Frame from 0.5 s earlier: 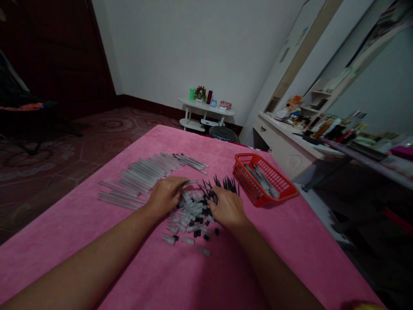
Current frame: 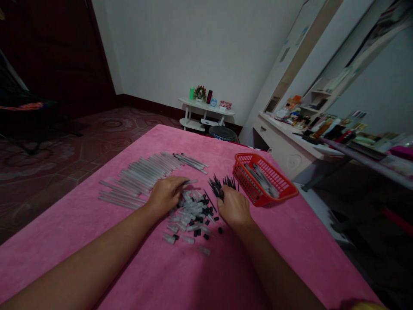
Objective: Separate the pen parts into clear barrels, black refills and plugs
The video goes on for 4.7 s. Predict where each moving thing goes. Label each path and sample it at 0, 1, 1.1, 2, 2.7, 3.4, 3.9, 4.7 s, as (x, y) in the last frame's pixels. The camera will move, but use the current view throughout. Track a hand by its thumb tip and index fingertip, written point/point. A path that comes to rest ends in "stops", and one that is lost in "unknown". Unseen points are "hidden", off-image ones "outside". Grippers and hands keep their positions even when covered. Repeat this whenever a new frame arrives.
clear pen barrel: (190, 183) (190, 183) (191, 184) (169, 171) (153, 159) hidden hidden hidden
clear pen barrel: hidden hidden hidden hidden (192, 164) (190, 161) (186, 170) (185, 177)
left hand: (183, 187)/(189, 181) (183, 188)/(191, 182) (183, 188)/(191, 183) (170, 162)/(167, 158) (156, 152)/(150, 149) (185, 180)/(188, 181) (185, 169)/(188, 162) (191, 170)/(189, 173)
right hand: (221, 198)/(222, 194) (219, 208)/(218, 208) (219, 206)/(218, 206) (214, 201)/(212, 202) (211, 200)/(206, 199) (201, 168)/(199, 167) (201, 182)/(201, 191) (192, 192)/(195, 207)

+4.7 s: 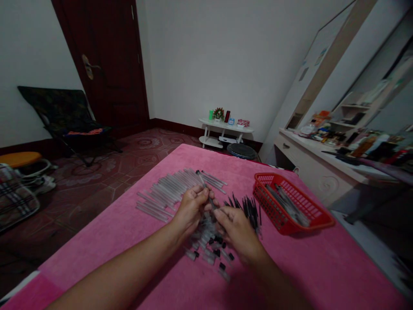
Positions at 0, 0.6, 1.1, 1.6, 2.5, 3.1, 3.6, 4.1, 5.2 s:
clear pen barrel: (208, 195) (200, 193) (181, 179) (202, 197) (206, 207) (206, 208) (206, 208) (205, 206) (201, 199)
small black pen plug: (197, 172) (192, 171) (172, 161) (218, 192) (223, 208) (225, 209) (224, 211) (218, 230) hidden
left hand: (212, 189)/(211, 191) (201, 179)/(201, 192) (184, 169)/(186, 178) (206, 197)/(212, 195) (206, 209)/(214, 207) (204, 210)/(214, 207) (203, 212)/(213, 208) (203, 209)/(213, 205) (200, 203)/(208, 199)
right hand: (213, 210)/(215, 225) (208, 221)/(206, 227) (203, 237)/(199, 232) (221, 210)/(221, 214) (223, 210)/(223, 211) (226, 208)/(225, 217) (224, 213)/(223, 212) (217, 234)/(218, 234) (261, 201)/(260, 206)

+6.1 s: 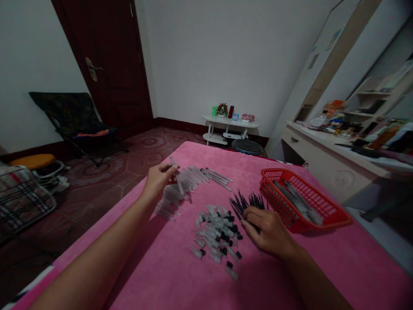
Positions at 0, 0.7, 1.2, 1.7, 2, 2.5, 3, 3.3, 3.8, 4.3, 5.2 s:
clear pen barrel: (177, 177) (155, 214) hidden hidden hidden hidden hidden hidden hidden hidden hidden
clear pen barrel: (217, 181) (217, 180) (220, 177) (215, 188) (167, 169) (216, 196) (213, 201) (215, 203) (214, 205) (215, 205) (213, 200)
small black pen plug: hidden hidden (208, 162) (206, 166) (217, 178) (234, 197) (234, 201) (235, 202) (234, 206) (233, 206) (236, 216)
left hand: (180, 167)/(179, 169) (150, 209)/(142, 196) (183, 209)/(186, 204) (222, 182)/(219, 185) (183, 162)/(179, 171) (209, 203)/(223, 195) (207, 207)/(220, 200) (208, 208)/(221, 201) (209, 208)/(220, 203) (208, 209)/(219, 204) (203, 207)/(216, 200)
right hand: (244, 220)/(245, 225) (229, 190)/(229, 186) (230, 189)/(229, 193) (219, 206)/(221, 220) (222, 220)/(222, 223) (237, 197)/(235, 209) (235, 203)/(234, 210) (236, 202)/(237, 211) (236, 206)/(236, 209) (233, 207)/(234, 211) (238, 216)/(237, 217)

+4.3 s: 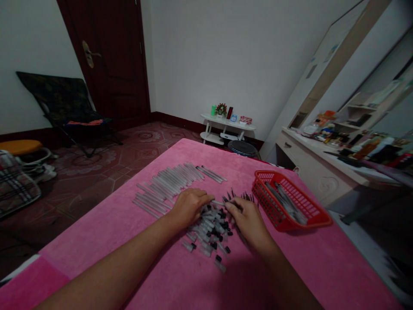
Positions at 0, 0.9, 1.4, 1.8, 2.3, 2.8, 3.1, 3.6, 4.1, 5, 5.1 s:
clear pen barrel: (209, 201) (207, 197) (208, 199) (203, 195) (192, 184) (132, 205) (135, 207) hidden hidden hidden hidden
small black pen plug: (226, 204) (228, 213) hidden hidden hidden hidden hidden hidden hidden hidden hidden
clear pen barrel: hidden hidden hidden hidden (212, 176) (212, 176) (212, 176) (212, 176) (214, 175) (188, 182) (190, 179)
left hand: (202, 205)/(213, 201) (197, 203)/(210, 198) (199, 204)/(211, 199) (197, 200)/(210, 193) (200, 187)/(204, 183) (142, 198)/(138, 206) (145, 202)/(137, 218) (186, 210)/(179, 221) (201, 189)/(200, 198) (198, 184)/(197, 188) (197, 184)/(198, 185)
right hand: (226, 205)/(226, 209) (230, 214)/(229, 215) (225, 205)/(224, 207) (264, 190)/(264, 189) (244, 210)/(232, 207) (241, 218)/(232, 218) (239, 217)/(231, 218) (226, 197)/(219, 194) (226, 179)/(224, 178) (207, 224)/(209, 232) (208, 226)/(208, 230)

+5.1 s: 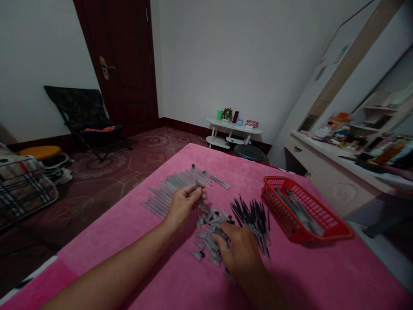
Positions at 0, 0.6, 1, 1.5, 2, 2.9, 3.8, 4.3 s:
clear pen barrel: (199, 185) (217, 212) (216, 211) (215, 213) (215, 213) (215, 213) (213, 209) (211, 209)
black pen refill: hidden hidden hidden hidden hidden hidden (238, 210) (277, 225)
left hand: (206, 190)/(207, 191) (209, 212)/(215, 208) (207, 212)/(213, 210) (208, 214)/(212, 211) (207, 216)/(212, 211) (207, 216)/(211, 212) (206, 213)/(211, 210) (207, 212)/(211, 210)
right hand: (217, 233)/(217, 238) (235, 209)/(236, 223) (233, 216)/(232, 221) (233, 218)/(232, 222) (231, 219)/(231, 221) (235, 219)/(236, 224) (244, 209)/(245, 211) (272, 196)/(275, 196)

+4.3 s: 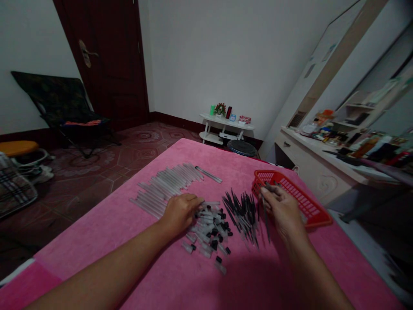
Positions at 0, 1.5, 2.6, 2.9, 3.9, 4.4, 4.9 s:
clear pen barrel: (202, 203) (197, 195) hidden hidden hidden hidden hidden
black pen refill: (265, 215) (248, 228) hidden hidden hidden hidden hidden
clear pen with black refill: (208, 174) (208, 174) (208, 174) (208, 174) (211, 202) (207, 215) (186, 192)
left hand: (199, 206)/(202, 204) (189, 199)/(198, 195) (198, 203)/(206, 200) (199, 200)/(205, 195) (197, 208)/(207, 193) (199, 217)/(198, 216) (189, 188)/(186, 187)
right hand: (261, 188)/(263, 189) (251, 230)/(246, 227) (212, 232)/(207, 236) (209, 194)/(207, 197) (215, 201)/(212, 201) (217, 219)/(221, 230) (210, 227)/(207, 221)

